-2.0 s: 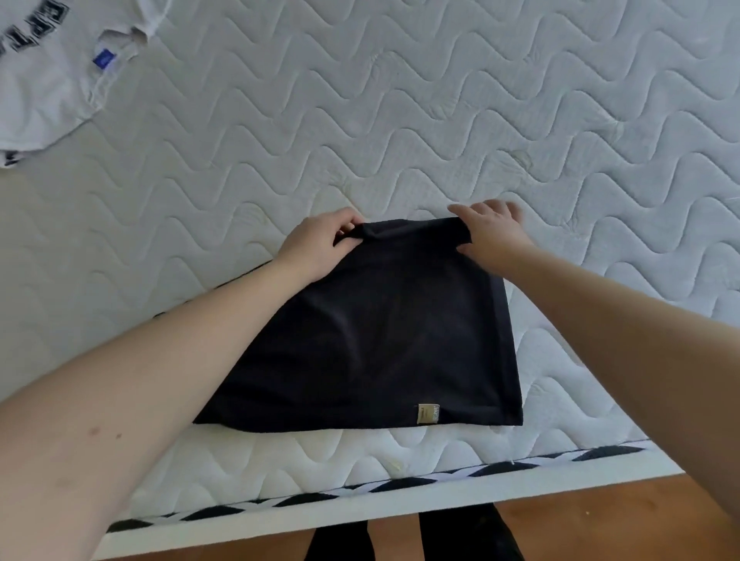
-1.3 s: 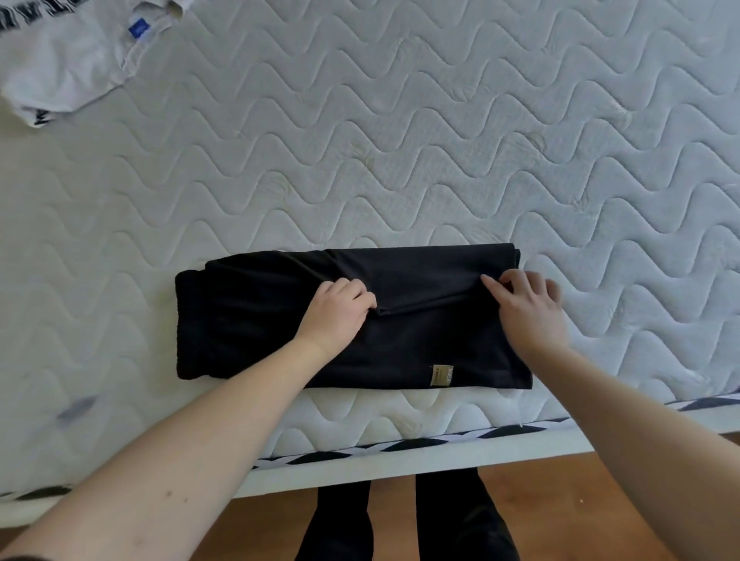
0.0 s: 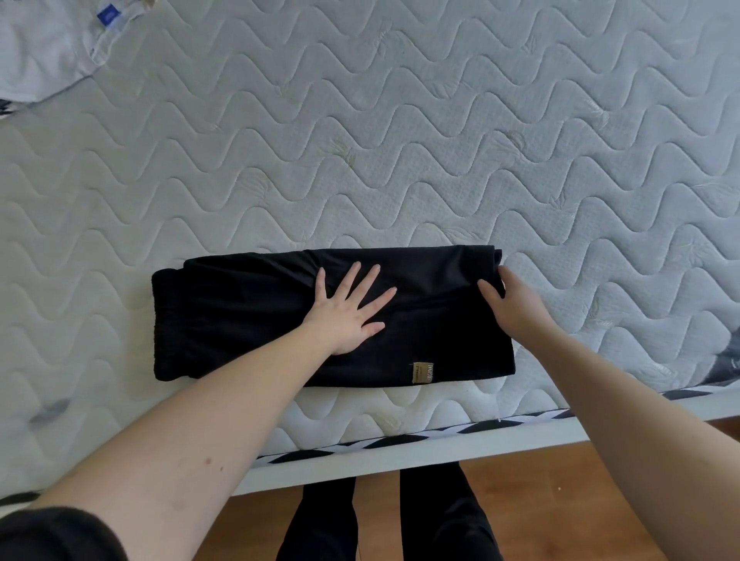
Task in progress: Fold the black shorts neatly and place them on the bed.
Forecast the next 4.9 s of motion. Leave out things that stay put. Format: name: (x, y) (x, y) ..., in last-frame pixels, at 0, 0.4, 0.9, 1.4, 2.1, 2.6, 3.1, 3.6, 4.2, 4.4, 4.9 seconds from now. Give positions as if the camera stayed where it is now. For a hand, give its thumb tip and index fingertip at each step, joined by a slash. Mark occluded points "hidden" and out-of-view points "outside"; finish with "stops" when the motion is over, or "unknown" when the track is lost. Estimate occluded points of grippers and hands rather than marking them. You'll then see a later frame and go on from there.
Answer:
black shorts: (333, 316) (301, 323) (227, 341) (218, 333) (235, 326) (234, 322) (220, 192) (285, 284) stops
left hand: (383, 321)/(392, 286) (349, 290)/(364, 283) (176, 274)/(226, 269) (115, 274)/(165, 279) (157, 293)/(162, 298) (176, 282)/(177, 273) (154, 235)/(134, 198) (212, 364)/(237, 333) (237, 247)/(221, 255) (211, 260)/(215, 260) (204, 256)/(196, 268)
right hand: (481, 279)/(483, 275) (409, 281)/(415, 268) (210, 294)/(218, 282) (157, 281)/(166, 277) (290, 273)/(318, 256) (290, 264)/(297, 262) (334, 203)/(316, 178) (390, 314)/(378, 312) (344, 278)/(365, 261) (335, 260)/(362, 236) (309, 223)/(345, 201)

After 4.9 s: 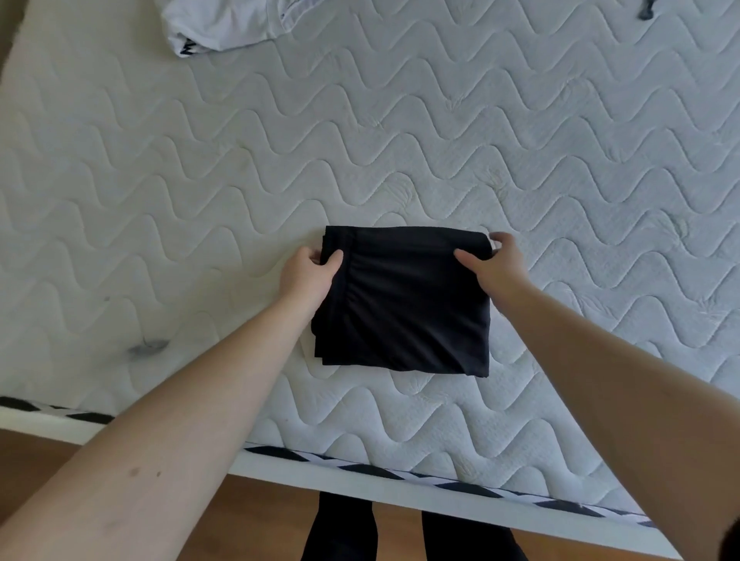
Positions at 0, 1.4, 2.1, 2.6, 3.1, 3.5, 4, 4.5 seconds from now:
black shorts: (404, 301) outside hidden hidden hidden hidden outside outside
left hand: (342, 249)/(326, 257) (431, 471)/(460, 345) unknown
right hand: (453, 248)/(487, 235) outside unknown

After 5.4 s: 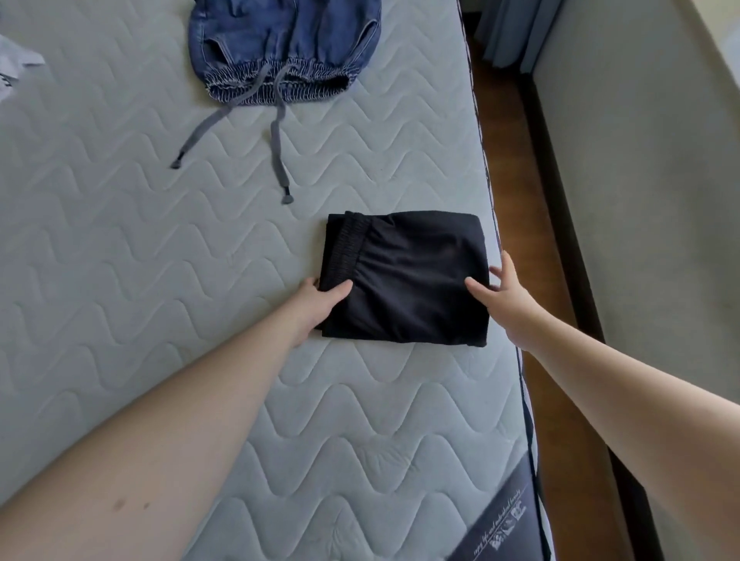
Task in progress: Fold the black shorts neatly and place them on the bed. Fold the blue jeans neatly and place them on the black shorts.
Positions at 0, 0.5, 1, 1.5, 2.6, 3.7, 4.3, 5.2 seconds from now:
left hand: (355, 278)/(326, 277) (354, 300)/(326, 291) (343, 309)/(323, 311) (351, 374)/(334, 328) unknown
right hand: (463, 276)/(497, 251) (470, 311)/(487, 321) (478, 317)/(505, 308) (536, 360)/(543, 334) unknown

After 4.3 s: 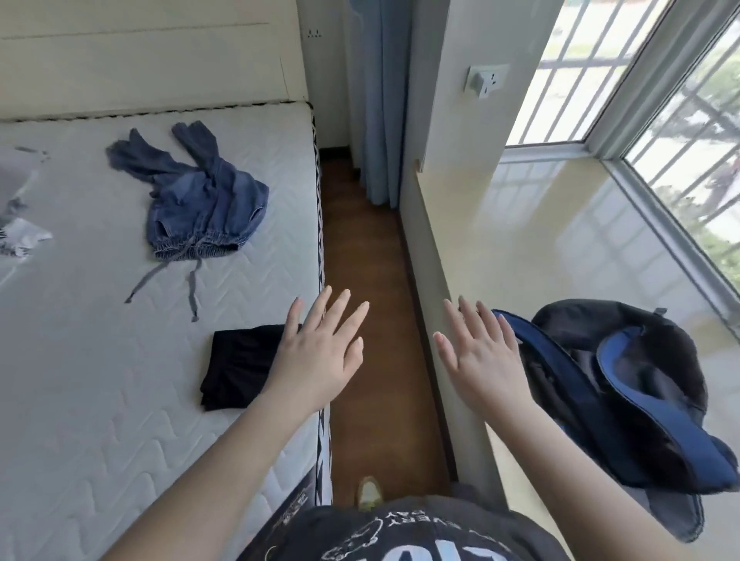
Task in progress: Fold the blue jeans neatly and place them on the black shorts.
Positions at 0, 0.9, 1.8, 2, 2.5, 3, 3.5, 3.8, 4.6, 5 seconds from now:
left hand: (354, 339)/(359, 307) (288, 207)/(274, 196) (184, 198)/(166, 186) (185, 201)/(161, 190) (179, 221)/(141, 205) (209, 263)/(175, 252) (193, 276)/(189, 277) (189, 274)/(189, 277) (176, 230)/(162, 222) (178, 254)/(162, 244)
right hand: (441, 333)/(449, 298) (353, 172)/(350, 162) (216, 164)/(215, 163) (200, 161)/(195, 159) (166, 183)/(160, 185) (201, 246)/(178, 239) (202, 252)/(198, 251) (203, 260)/(193, 262) (217, 195)/(226, 196) (218, 238)/(226, 237)

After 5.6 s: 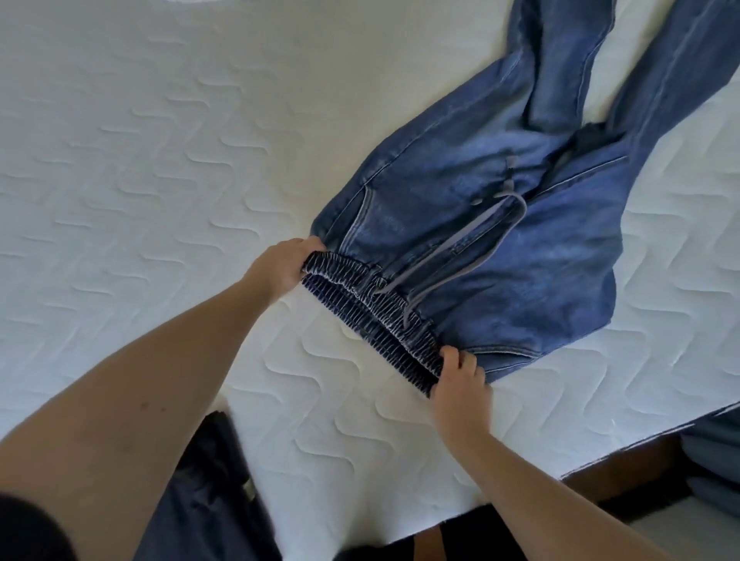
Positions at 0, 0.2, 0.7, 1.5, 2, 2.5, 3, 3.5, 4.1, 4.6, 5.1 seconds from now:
blue jeans: (515, 197) (509, 195) (510, 210) (683, 190) hidden hidden hidden hidden hidden hidden hidden
left hand: (316, 263)/(324, 257) (306, 308)/(323, 292) (276, 353)/(302, 348) unknown
right hand: (439, 379)/(446, 350) (472, 401)/(483, 375) (585, 473)/(550, 428) unknown

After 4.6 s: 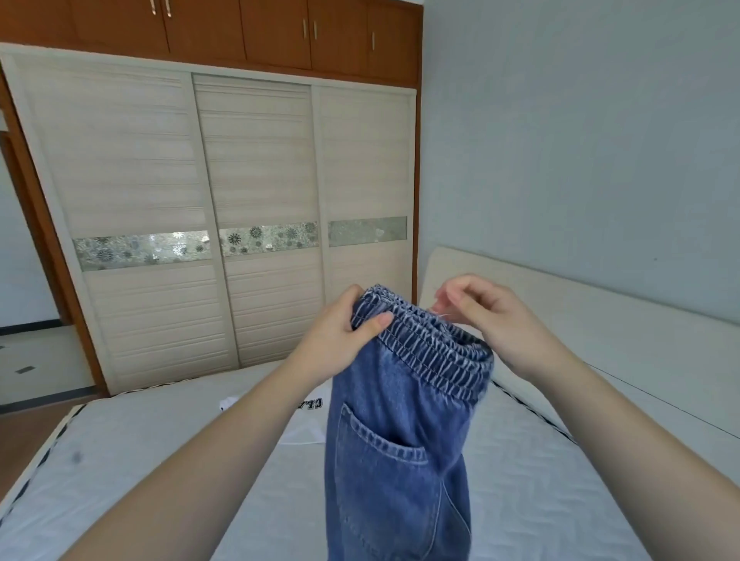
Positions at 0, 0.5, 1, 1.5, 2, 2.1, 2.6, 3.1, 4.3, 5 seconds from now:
blue jeans: (399, 451) (378, 479) (399, 458) (394, 468) (384, 412) (373, 410) (191, 423) outside hidden hidden
left hand: (393, 313)/(380, 310) (380, 312)/(360, 307) (388, 272)/(373, 244) (371, 258)/(355, 236) (256, 198)/(240, 181) (204, 200)/(186, 186) outside unknown
right hand: (443, 296)/(434, 302) (432, 360)/(444, 331) (452, 244)/(459, 222) (487, 432)/(462, 477) (473, 371)/(445, 372) (466, 353)/(438, 355) (314, 352)/(311, 344) outside unknown

